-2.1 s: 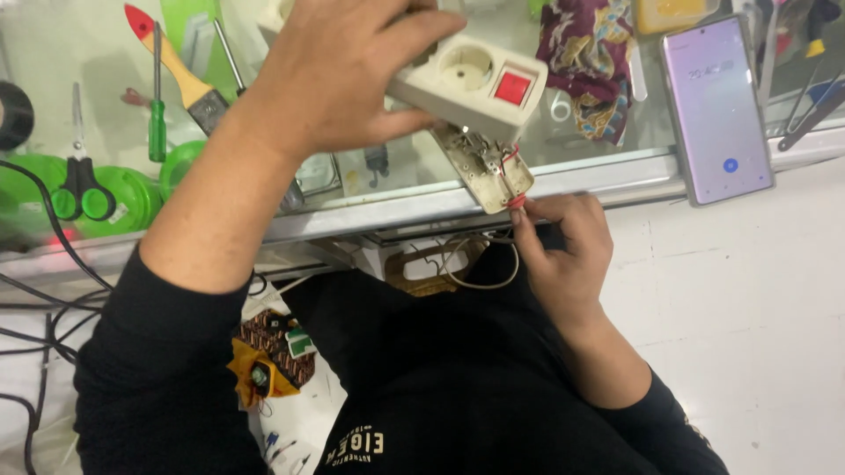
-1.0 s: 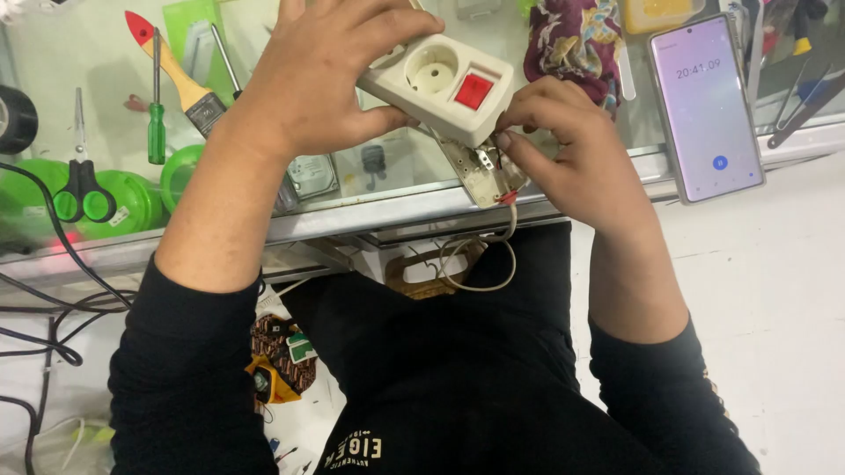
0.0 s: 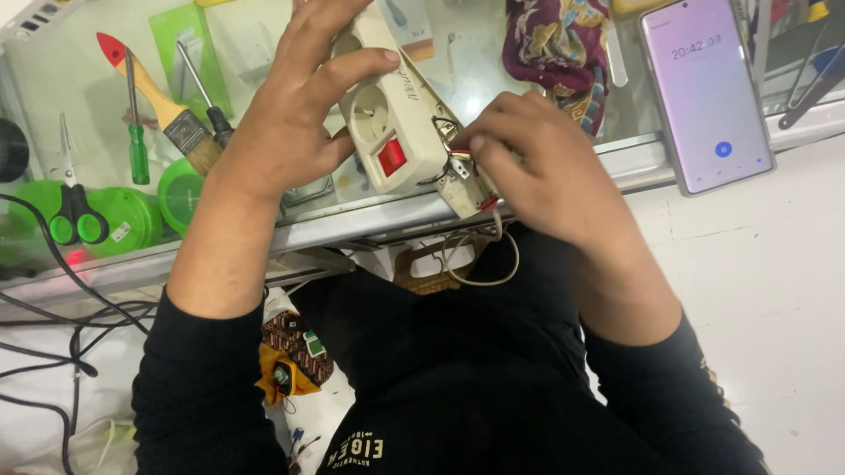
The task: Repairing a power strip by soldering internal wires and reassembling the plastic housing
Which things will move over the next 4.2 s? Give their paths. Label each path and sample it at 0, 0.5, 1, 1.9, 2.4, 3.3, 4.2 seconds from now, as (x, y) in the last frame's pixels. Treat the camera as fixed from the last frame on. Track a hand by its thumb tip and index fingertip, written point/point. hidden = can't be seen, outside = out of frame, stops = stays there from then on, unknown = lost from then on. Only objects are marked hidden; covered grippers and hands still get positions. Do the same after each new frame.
white power strip cover with red switch: (372, 87) (365, 97) (355, 102) (360, 99) (354, 103) (378, 102) (387, 132)
power strip base with metal contacts and wires: (428, 119) (424, 124) (422, 127) (436, 126) (437, 128) (459, 202) (440, 176)
left hand: (386, 98)/(394, 57) (368, 112)/(391, 63) (378, 112)/(385, 66) (384, 123)/(394, 70) (393, 116)/(393, 71) (386, 134)/(420, 77) (415, 165)/(455, 86)
right hand: (477, 139)/(458, 149) (446, 141)/(444, 130) (461, 159)/(462, 145) (474, 209)/(469, 202) (467, 215)/(460, 195) (462, 222)/(463, 210) (477, 200)/(491, 169)

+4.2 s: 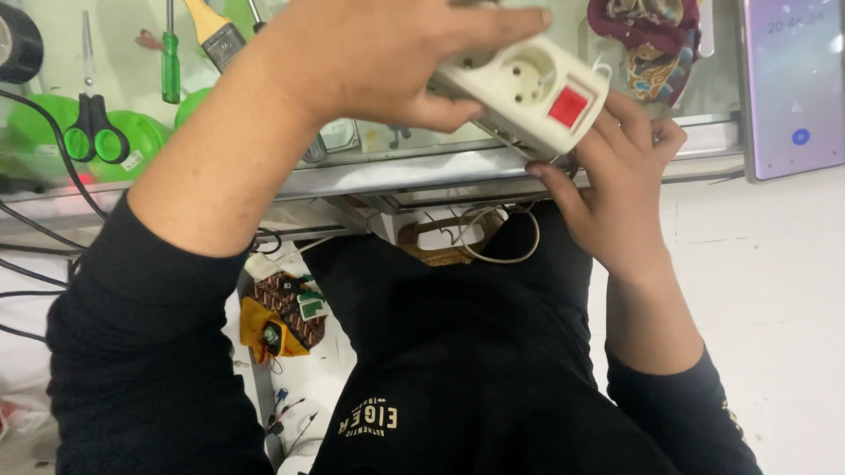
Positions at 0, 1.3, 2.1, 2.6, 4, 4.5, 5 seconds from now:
white power strip cover with red switch: (473, 58) (467, 64) outside outside stops
power strip base with metal contacts and wires: (495, 129) (472, 111) (463, 95) (445, 94) (444, 80) stops
small green-handled screwdriver: (169, 32) (169, 32) (169, 32) hidden (125, 37) (96, 36) (465, 203)
left hand: (478, 111)/(541, 23) (473, 123)/(551, 41) (540, 10)/outside outside (126, 85)/(147, 83) (100, 60)/(123, 44) (479, 207)/(462, 230)
right hand: (530, 160)/(553, 127) (532, 169)/(603, 104) (538, 169)/(646, 88) (530, 186)/(600, 97) outside outside (567, 210)/(590, 169)

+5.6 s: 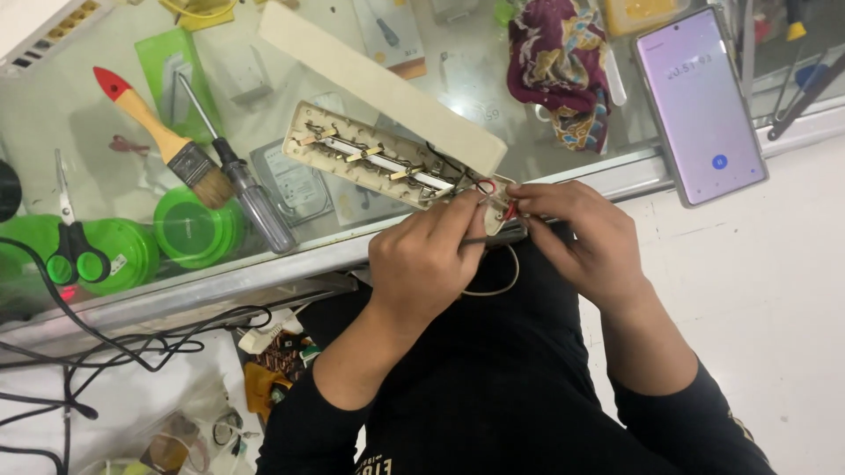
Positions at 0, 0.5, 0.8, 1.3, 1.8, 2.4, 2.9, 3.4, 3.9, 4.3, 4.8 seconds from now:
power strip base with metal contacts and wires: (399, 166) (399, 166) (390, 163) (392, 161) (391, 163) (392, 164) (346, 134) (404, 160) (406, 157) stops
small green-handled screwdriver: (465, 243) (450, 237) (443, 237) (441, 232) (441, 233) (424, 242) (342, 231) (258, 220) (309, 165) (300, 155) (300, 155)
large screwdriver with translucent grey handle: (236, 169) (236, 169) (236, 169) (236, 169) (236, 169) (236, 169) (236, 169) (236, 169) (236, 169) (239, 169) (31, 324)
small white cable clamp: (512, 198) (532, 203) (498, 198) (498, 205) (498, 207) (499, 211) (503, 212) (502, 210) (502, 208) (502, 208) hidden
left hand: (482, 208)/(481, 194) (445, 218)/(461, 193) (447, 210)/(455, 192) (444, 208)/(455, 193) (444, 205)/(454, 191) (426, 260)/(434, 228) (458, 206)/(462, 202) (285, 229)/(273, 222) (300, 163)/(306, 148) (299, 224)/(232, 169) (29, 344)/(21, 266)
right hand: (521, 215)/(518, 206) (541, 208)/(540, 201) (510, 220)/(497, 216) (510, 228)/(531, 157) (502, 233)/(523, 169) (493, 227)/(555, 139) (499, 231)/(564, 144) (497, 224)/(560, 142) stops

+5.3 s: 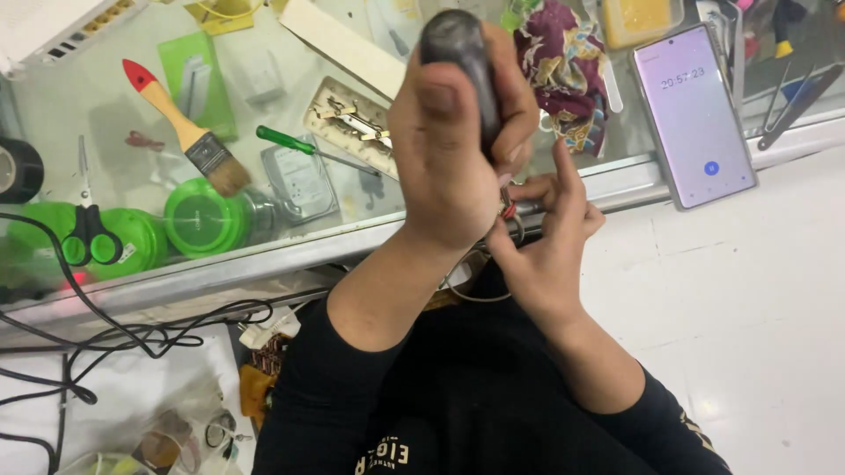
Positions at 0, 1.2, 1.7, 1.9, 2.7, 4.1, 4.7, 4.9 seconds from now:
power strip base with metal contacts and wires: (380, 140) (407, 150) (345, 173) (354, 163) (382, 136) (377, 130) (396, 148) (394, 143)
large screwdriver with translucent grey handle: (465, 86) (514, 89) (586, 93) (607, 95) hidden hidden (519, 75) (489, 68)
left hand: (442, 83)/(513, 92) (516, 124)/(546, 116) (665, 162)/(646, 142) (610, 147)/(592, 118) (643, 197)/(612, 116) (642, 114)/(626, 29) (555, 106)/(546, 48) (522, 93)/(496, 16)
right hand: (493, 221)/(562, 143) (487, 225)/(572, 145) (400, 223)/(434, 176) (470, 219)/(503, 204) (514, 199)/(571, 208) (496, 192)/(569, 140) (490, 219)/(579, 141) (501, 216)/(582, 139)

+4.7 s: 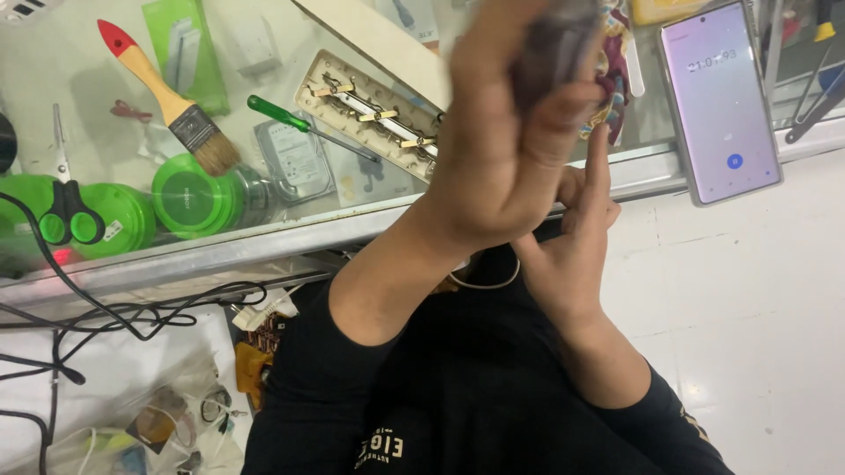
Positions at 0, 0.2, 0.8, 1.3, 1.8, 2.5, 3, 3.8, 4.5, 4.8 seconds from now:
power strip base with metal contacts and wires: (403, 132) (401, 127) (405, 145) (404, 145) (364, 132) (424, 151) (416, 155) (390, 117) (405, 126) (410, 129)
large screwdriver with translucent grey handle: (554, 53) (515, 44) (547, 47) (559, 123) (467, 143) (472, 233) (472, 240) (485, 111) (514, 87) (535, 100)
left hand: (593, 92)/(584, 22) (552, 75)/outside (568, 63)/outside (608, 150)/(574, 48) (525, 162)/(458, 153) (487, 245)/(500, 203) (488, 247)/(504, 204) (473, 143)/(530, 133) (509, 101)/(554, 114) (544, 148)/(572, 145)
right hand: (498, 209)/(600, 129) (510, 207)/(603, 127) (510, 212)/(600, 133) (498, 216)/(572, 143) (499, 230)/(552, 164) (494, 221)/(529, 183) (495, 221)/(515, 184) (500, 223)/(514, 193) (495, 224)/(515, 195) (503, 225)/(519, 194)

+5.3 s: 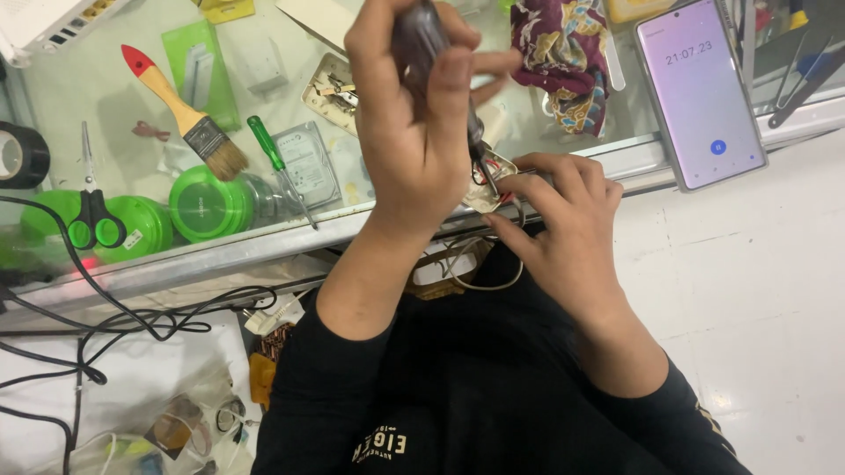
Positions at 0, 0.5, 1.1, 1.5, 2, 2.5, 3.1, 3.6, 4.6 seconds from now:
power strip base with metal contacts and wires: (350, 103) (378, 119) (385, 114) (362, 100) (343, 91) (400, 129) (405, 127) (398, 125) (392, 135)
large screwdriver with translucent grey handle: (446, 86) (481, 110) (536, 147) (505, 112) (461, 167) (400, 195) (381, 249) (400, 267) (403, 266)
left hand: (463, 66)/(431, 0) (651, 152)/(613, 70) (610, 157)/(618, 71) (584, 162)/(570, 128) (453, 118)/(467, 75) (351, 203)/(355, 161) (419, 231)/(444, 215) (437, 251)/(453, 230) (440, 250)/(456, 223)
right hand: (484, 214)/(501, 188) (519, 189)/(516, 155) (512, 190)/(511, 176) (533, 183)/(526, 172) (482, 210)/(497, 181) (484, 210)/(496, 187) (484, 211)/(493, 186) (485, 209)/(492, 185) (502, 200)/(496, 181)

